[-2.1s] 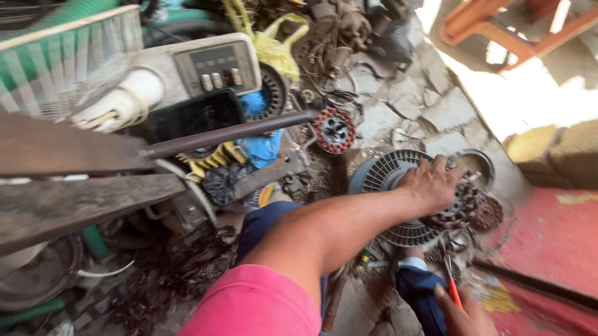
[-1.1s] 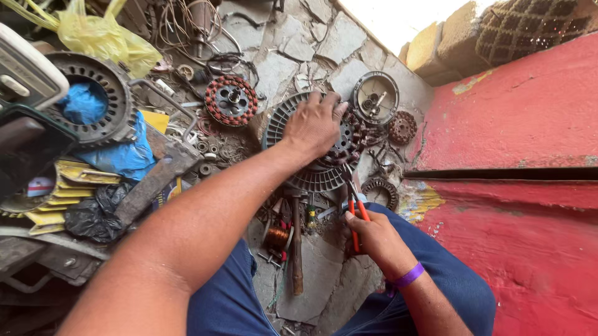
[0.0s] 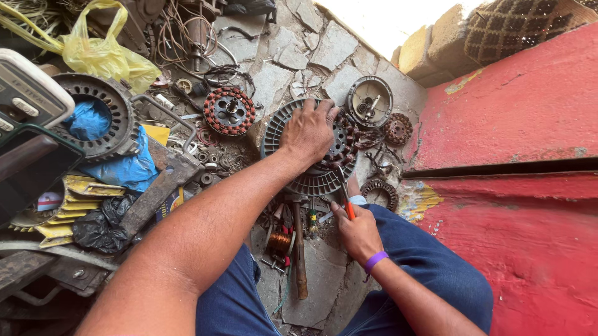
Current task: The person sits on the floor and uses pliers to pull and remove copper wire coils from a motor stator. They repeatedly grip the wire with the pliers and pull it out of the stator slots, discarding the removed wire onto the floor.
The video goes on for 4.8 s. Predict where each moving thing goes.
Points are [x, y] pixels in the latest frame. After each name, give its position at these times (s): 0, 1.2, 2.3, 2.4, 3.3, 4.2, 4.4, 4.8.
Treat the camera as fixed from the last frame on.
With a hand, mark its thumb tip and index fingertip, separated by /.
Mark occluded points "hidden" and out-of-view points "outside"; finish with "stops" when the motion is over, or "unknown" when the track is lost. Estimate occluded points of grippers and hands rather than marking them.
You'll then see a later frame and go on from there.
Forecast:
orange-handled pliers: [347, 199] [367, 182] [346, 217] [341, 209] [343, 192] [380, 194] [387, 175] [363, 191]
motor stator with dark copper coils: [333, 142] [344, 130] [327, 141] [325, 140] [328, 141] [341, 130] [339, 129] [311, 137]
left hand: [334, 117]/[329, 103] [343, 108]/[337, 97] [327, 114]/[323, 102] [327, 114]/[323, 102] [329, 113]/[326, 103] [341, 107]/[334, 90] [328, 108]/[325, 93] [308, 115]/[288, 107]
right hand: [334, 204]/[342, 222] [362, 186]/[365, 210] [338, 237]/[334, 233] [335, 230]/[329, 224] [342, 197]/[331, 208] [386, 233]/[374, 201] [385, 222]/[379, 183] [364, 211]/[352, 197]

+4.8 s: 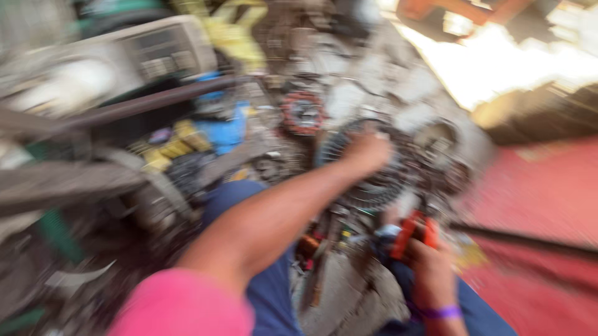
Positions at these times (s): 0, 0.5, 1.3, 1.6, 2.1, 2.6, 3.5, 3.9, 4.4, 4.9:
orange-handled pliers: [418, 226] [394, 227] [401, 219] [398, 222] [396, 220] [393, 224] [394, 221] [400, 221] [384, 228] [380, 224]
motor stator with dark copper coils: [378, 161] [389, 165] [390, 160] [389, 162] [391, 163] [390, 163] [388, 160] stops
left hand: [384, 139]/[365, 127] [408, 137]/[387, 121] [397, 160]/[387, 124] [396, 160]/[387, 126] [396, 162]/[388, 126] [398, 162]/[391, 127] [395, 162]/[391, 126] [393, 160]/[388, 127] [390, 157]/[373, 124] [390, 159]/[378, 125]
right hand: [413, 245]/[403, 228] [387, 239]/[380, 239] [396, 237]/[389, 236] [394, 239]/[388, 241] [377, 227]/[382, 246] [376, 230]/[380, 243] [377, 221]/[385, 230] [399, 237]/[413, 240] [372, 239]/[367, 246] [371, 230]/[368, 246]

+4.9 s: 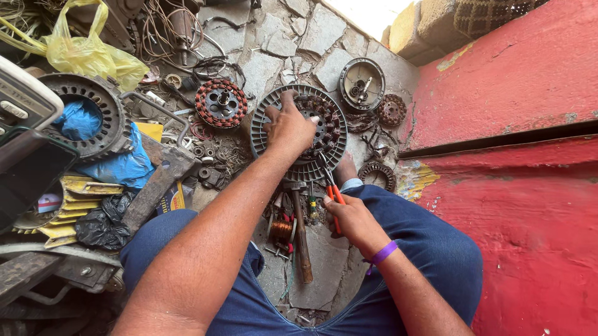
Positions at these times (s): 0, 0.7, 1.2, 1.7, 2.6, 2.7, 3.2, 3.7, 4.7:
orange-handled pliers: [332, 189] [331, 189] [333, 182] [322, 188] [319, 184] stops
right hand: [325, 198]/[328, 214] [317, 197]/[319, 215] [334, 184]/[331, 202] [306, 199]/[313, 212] [308, 193]/[308, 209] [304, 193]/[310, 206] [317, 188]/[302, 207] [304, 193]/[309, 209] [315, 190]/[304, 199]

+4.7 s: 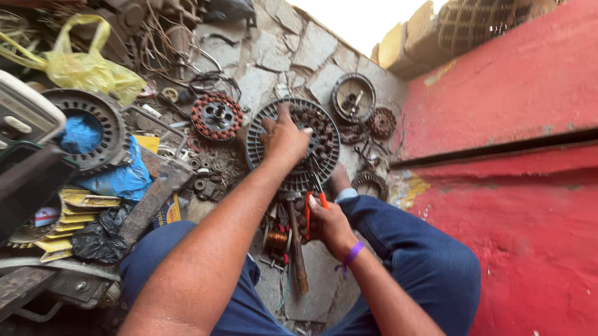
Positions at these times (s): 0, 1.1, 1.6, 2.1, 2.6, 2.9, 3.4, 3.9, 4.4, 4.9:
orange-handled pliers: [315, 192] [374, 161] [354, 174] [354, 177] [354, 159] [359, 174] [350, 182] [341, 194] [335, 188] [338, 187]
left hand: [309, 133]/[287, 105] [326, 156]/[286, 99] [309, 162]/[281, 93] [305, 177]/[304, 105] [307, 154]/[309, 99] [301, 181]/[328, 110] [318, 167]/[301, 108] [326, 157]/[319, 111] [299, 146]/[312, 92] [308, 176]/[311, 100]
right hand: [312, 199]/[300, 208] [356, 171]/[353, 174] [342, 182]/[340, 168] [339, 185]/[339, 184] [348, 181]/[350, 172] [358, 199]/[351, 181] [363, 204]/[343, 184] [347, 212]/[341, 215] [344, 207]/[337, 208] [345, 206]/[333, 204]

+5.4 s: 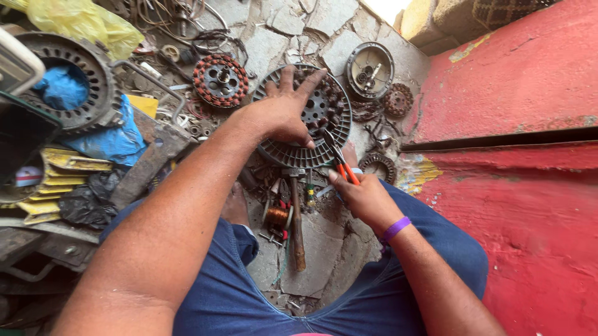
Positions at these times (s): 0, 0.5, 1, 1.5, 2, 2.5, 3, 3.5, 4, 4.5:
orange-handled pliers: [341, 163] [337, 168] [348, 159] [339, 163] [351, 170] [344, 159] [353, 158] [359, 147] [348, 156] [356, 154]
left hand: [312, 151]/[323, 70] [312, 152]/[323, 70] [309, 152]/[322, 70] [309, 150]/[319, 71] [311, 150]/[323, 71] [311, 151]/[322, 72] [315, 138]/[324, 63] [319, 139]/[330, 63] [317, 139]/[327, 64] [313, 139]/[324, 61]
right hand: [332, 175]/[338, 191] [325, 179]/[331, 188] [344, 163]/[351, 184] [327, 176]/[340, 194] [344, 182]/[351, 199] [343, 169]/[341, 186] [340, 169]/[350, 179] [360, 166]/[354, 176] [345, 176]/[361, 169] [356, 186]/[345, 172]

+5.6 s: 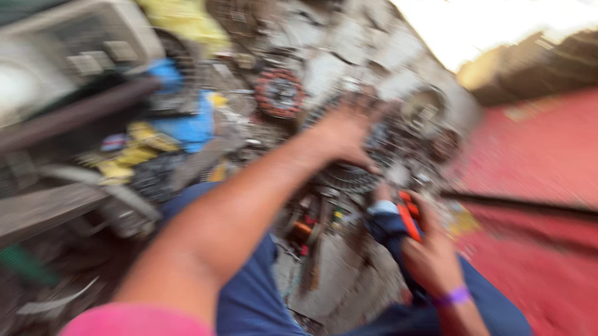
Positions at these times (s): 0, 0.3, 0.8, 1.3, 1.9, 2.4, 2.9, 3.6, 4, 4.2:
orange-handled pliers: [407, 211] [386, 207] [378, 198] [379, 190] [385, 193] [381, 190] [376, 189] [390, 183] [372, 185] [370, 186]
left hand: [371, 176]/[399, 99] [358, 176]/[389, 108] [359, 176]/[389, 109] [352, 177]/[391, 108] [351, 175]/[393, 109] [350, 174]/[391, 109] [349, 174]/[391, 109] [351, 176]/[389, 107] [348, 173]/[392, 105] [346, 172]/[390, 106]
right hand: [410, 237]/[410, 196] [384, 229]/[377, 216] [378, 206]/[368, 210] [361, 201]/[373, 218] [387, 198]/[373, 216] [380, 194]/[368, 213] [369, 204]/[375, 215] [389, 181]/[381, 199] [361, 197]/[368, 206] [355, 198]/[359, 208]

